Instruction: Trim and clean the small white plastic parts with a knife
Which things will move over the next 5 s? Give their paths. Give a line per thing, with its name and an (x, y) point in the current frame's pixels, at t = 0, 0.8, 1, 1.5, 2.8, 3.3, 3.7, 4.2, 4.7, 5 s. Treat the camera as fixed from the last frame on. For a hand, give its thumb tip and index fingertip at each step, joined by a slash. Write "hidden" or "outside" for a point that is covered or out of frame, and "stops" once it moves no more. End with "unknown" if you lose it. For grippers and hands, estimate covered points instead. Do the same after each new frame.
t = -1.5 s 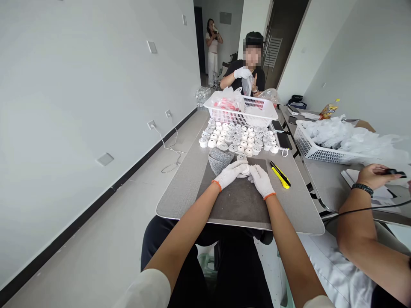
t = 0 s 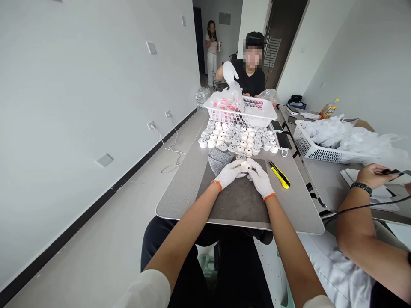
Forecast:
left hand: (249, 168)/(249, 162) (245, 164)/(247, 167) (248, 168)/(248, 169) (248, 170)/(247, 172) (249, 167)/(248, 162) (248, 167)/(247, 160) (248, 167)/(244, 167) (247, 166)/(249, 166) (248, 169)/(246, 169) (247, 168)/(245, 168)
right hand: (394, 172)/(384, 150) (384, 157)/(348, 152) (381, 155)/(351, 151) (244, 174)/(248, 160) (251, 167)/(248, 171) (248, 170)/(247, 167) (247, 172)/(244, 169) (245, 171)/(248, 161) stops

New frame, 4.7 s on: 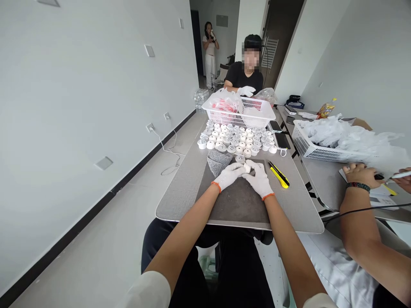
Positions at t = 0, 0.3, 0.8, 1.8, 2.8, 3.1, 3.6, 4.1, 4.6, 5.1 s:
left hand: (247, 170)/(246, 170) (246, 168)/(244, 169) (246, 167)/(243, 169) (244, 170)/(243, 171) (245, 167)/(244, 169) (248, 170)/(247, 166) (248, 171)/(247, 165) stops
right hand: (244, 174)/(247, 162) (244, 171)/(248, 163) (244, 173)/(247, 162) (244, 173)/(247, 163) (242, 175)/(245, 172) (250, 168)/(249, 174) (248, 168)/(246, 170) (248, 172)/(245, 173) (244, 174)/(244, 163) (251, 167)/(250, 160)

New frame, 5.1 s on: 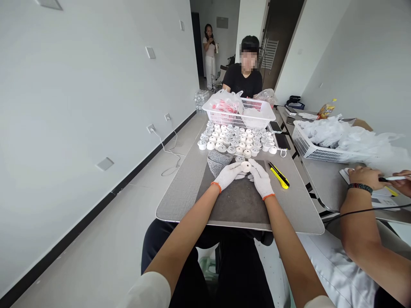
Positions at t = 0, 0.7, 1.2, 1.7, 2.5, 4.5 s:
small round white plastic part: (246, 166) (245, 172) (241, 170) (235, 177) (225, 199) (221, 193)
yellow and black utility knife: (279, 175) (279, 175) (272, 172) (275, 185) (278, 200) (278, 200)
left hand: (246, 166)/(247, 163) (246, 171)/(241, 171) (244, 170)/(237, 170) (235, 178)/(234, 178) (229, 201)/(217, 203) (221, 195)/(213, 197)
right hand: (251, 168)/(249, 160) (251, 168)/(250, 162) (268, 171)/(275, 168) (269, 181)/(277, 181) (273, 199)/(281, 194) (293, 213)/(290, 204)

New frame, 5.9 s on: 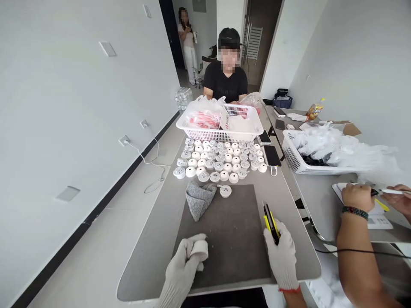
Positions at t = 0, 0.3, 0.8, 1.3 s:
small round white plastic part: (200, 251) (212, 253) (233, 213) (229, 210)
yellow and black utility knife: (272, 227) (272, 229) (257, 209) (255, 211)
left hand: (201, 250)/(198, 246) (211, 246)/(203, 250) (233, 214)/(235, 211) (235, 213)/(234, 214)
right hand: (354, 185)/(347, 168) (295, 222)/(293, 212) (257, 217)/(259, 207) (254, 218)/(257, 209)

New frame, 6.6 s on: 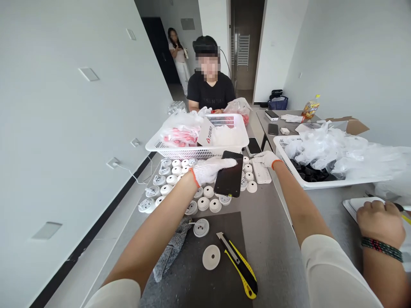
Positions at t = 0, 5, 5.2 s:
small round white plastic part: (211, 257) (201, 280) (199, 278)
yellow and black utility knife: (240, 266) (230, 300) (228, 289)
black smartphone: (229, 174) (261, 173) (261, 173)
left hand: (237, 162)/(238, 162) (213, 281)/(213, 248) (209, 270)/(211, 252)
right hand: (346, 222)/(337, 219) (246, 245)/(250, 233) (233, 273)/(239, 257)

